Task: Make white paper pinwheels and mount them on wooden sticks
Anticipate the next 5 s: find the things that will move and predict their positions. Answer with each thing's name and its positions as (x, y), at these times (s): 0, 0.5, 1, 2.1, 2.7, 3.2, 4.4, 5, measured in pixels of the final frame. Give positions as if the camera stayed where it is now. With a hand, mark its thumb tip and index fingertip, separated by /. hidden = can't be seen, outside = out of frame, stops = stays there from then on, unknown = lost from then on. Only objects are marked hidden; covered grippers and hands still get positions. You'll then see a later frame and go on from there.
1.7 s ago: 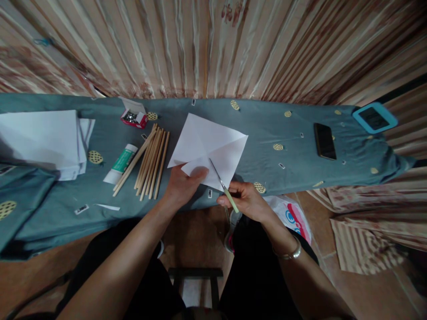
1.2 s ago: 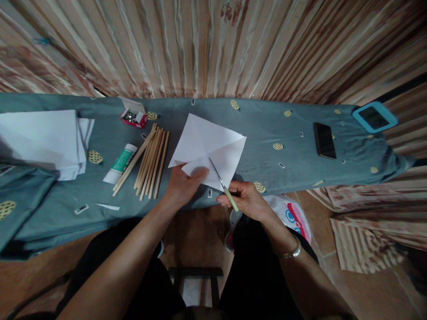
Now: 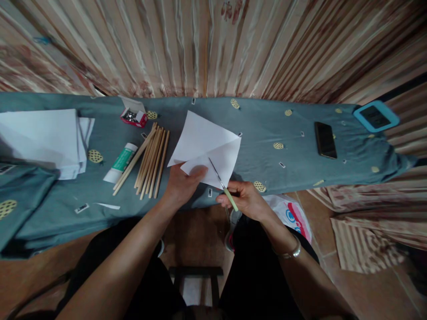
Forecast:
white paper square with diagonal slits: (206, 149) (194, 141) (218, 170) (208, 146) (184, 133) (188, 134) stops
scissors with light green handles: (224, 188) (239, 186) (265, 150) (249, 153) (231, 184) (227, 188) stops
left hand: (206, 168)/(204, 169) (197, 158)/(191, 152) (211, 182)/(208, 179) (210, 159)/(207, 153) (175, 144)/(178, 137) (178, 146)/(182, 138) (182, 145)/(181, 138) (177, 147)/(182, 138)
right hand: (215, 200)/(214, 199) (234, 200)/(232, 196) (254, 157)/(250, 153) (232, 155)/(236, 153) (223, 193)/(219, 192) (220, 201)/(216, 200) (217, 206)/(216, 202) (217, 206)/(215, 201)

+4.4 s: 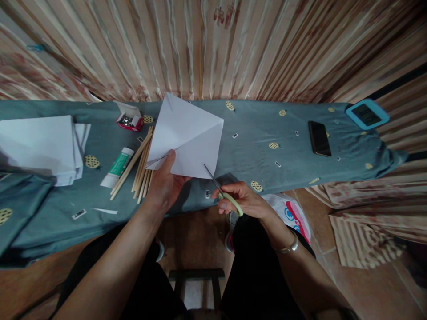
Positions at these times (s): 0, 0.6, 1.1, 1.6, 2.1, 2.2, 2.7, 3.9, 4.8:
white paper square with diagonal slits: (185, 140) (184, 139) (188, 142) (190, 144) (189, 143) (189, 143) (193, 146) (196, 149) (198, 150)
left hand: (178, 148)/(177, 141) (173, 150)/(178, 141) (177, 152)/(179, 141) (179, 153)/(182, 144) (180, 153)/(181, 144) (180, 153)/(181, 144) (183, 155)/(187, 150) (186, 158)/(187, 149) (188, 159)/(189, 150)

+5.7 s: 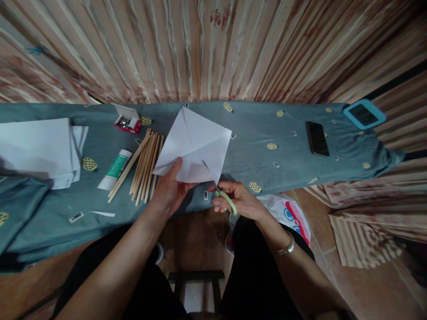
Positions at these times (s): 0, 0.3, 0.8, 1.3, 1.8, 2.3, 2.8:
white paper square with diagonal slits: (193, 148) (197, 150) (198, 152) (197, 152) (197, 152) (181, 144) (203, 174)
scissors with light green handles: (219, 190) (219, 190) (220, 189) (220, 188) (220, 188) (227, 192) (262, 161)
left hand: (183, 159)/(185, 154) (186, 161)/(188, 153) (188, 162)/(189, 156) (188, 161)/(189, 157) (187, 162)/(188, 155) (170, 153)/(170, 142) (195, 169)/(192, 167)
right hand: (209, 208)/(209, 195) (208, 205)/(206, 193) (209, 205)/(207, 194) (208, 205)/(211, 198) (209, 205)/(213, 198) (222, 209)/(218, 202) (243, 173)/(248, 158)

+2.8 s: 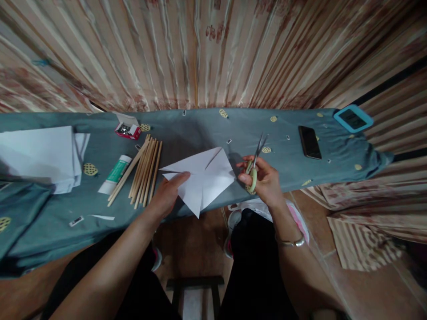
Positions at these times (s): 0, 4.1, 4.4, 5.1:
white paper square with diagonal slits: (199, 178) hidden (177, 152) (182, 155)
scissors with light green handles: (254, 164) (213, 195) stops
right hand: (236, 176)/(242, 161) (203, 213)/(207, 208) stops

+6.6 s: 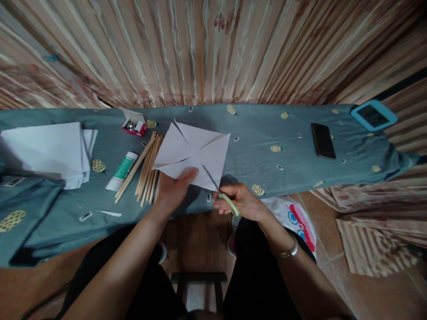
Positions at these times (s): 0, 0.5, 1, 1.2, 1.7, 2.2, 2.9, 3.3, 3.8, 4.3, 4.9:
white paper square with diagonal slits: (193, 155) (197, 157) (199, 158) (199, 158) (199, 158) (199, 158) (194, 157) (182, 150) (203, 161) (207, 163) (201, 164)
scissors with light green handles: (221, 193) (222, 192) (222, 191) (221, 191) (221, 191) (221, 191) (223, 192) (239, 177) (247, 166) (252, 157) (252, 154)
left hand: (200, 168)/(195, 160) (202, 172)/(193, 160) (203, 173)/(196, 162) (202, 173)/(195, 161) (202, 173)/(195, 160) (203, 174)/(195, 161) (199, 168)/(191, 155) (192, 162)/(176, 144) (209, 171)/(200, 158) (203, 177)/(182, 150) (204, 176)/(208, 163)
right hand: (210, 209)/(215, 204) (211, 208)/(212, 204) (210, 206)/(211, 204) (209, 206)/(212, 205) (209, 206)/(212, 205) (209, 206)/(212, 205) (213, 209)/(216, 205) (227, 183)/(224, 182) (233, 168)/(247, 157) (253, 161)/(257, 159) (210, 160)/(213, 145)

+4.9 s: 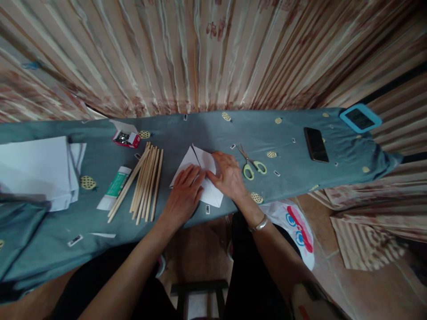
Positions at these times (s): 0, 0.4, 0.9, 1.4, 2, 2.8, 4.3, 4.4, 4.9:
right hand: (208, 170)/(211, 154) (213, 168)/(213, 154) (225, 163)/(224, 151) (238, 156)/(233, 147) (203, 160)/(194, 153) (199, 157)/(191, 148) (202, 162)/(194, 154) (201, 161)/(194, 154) (198, 159)/(191, 148)

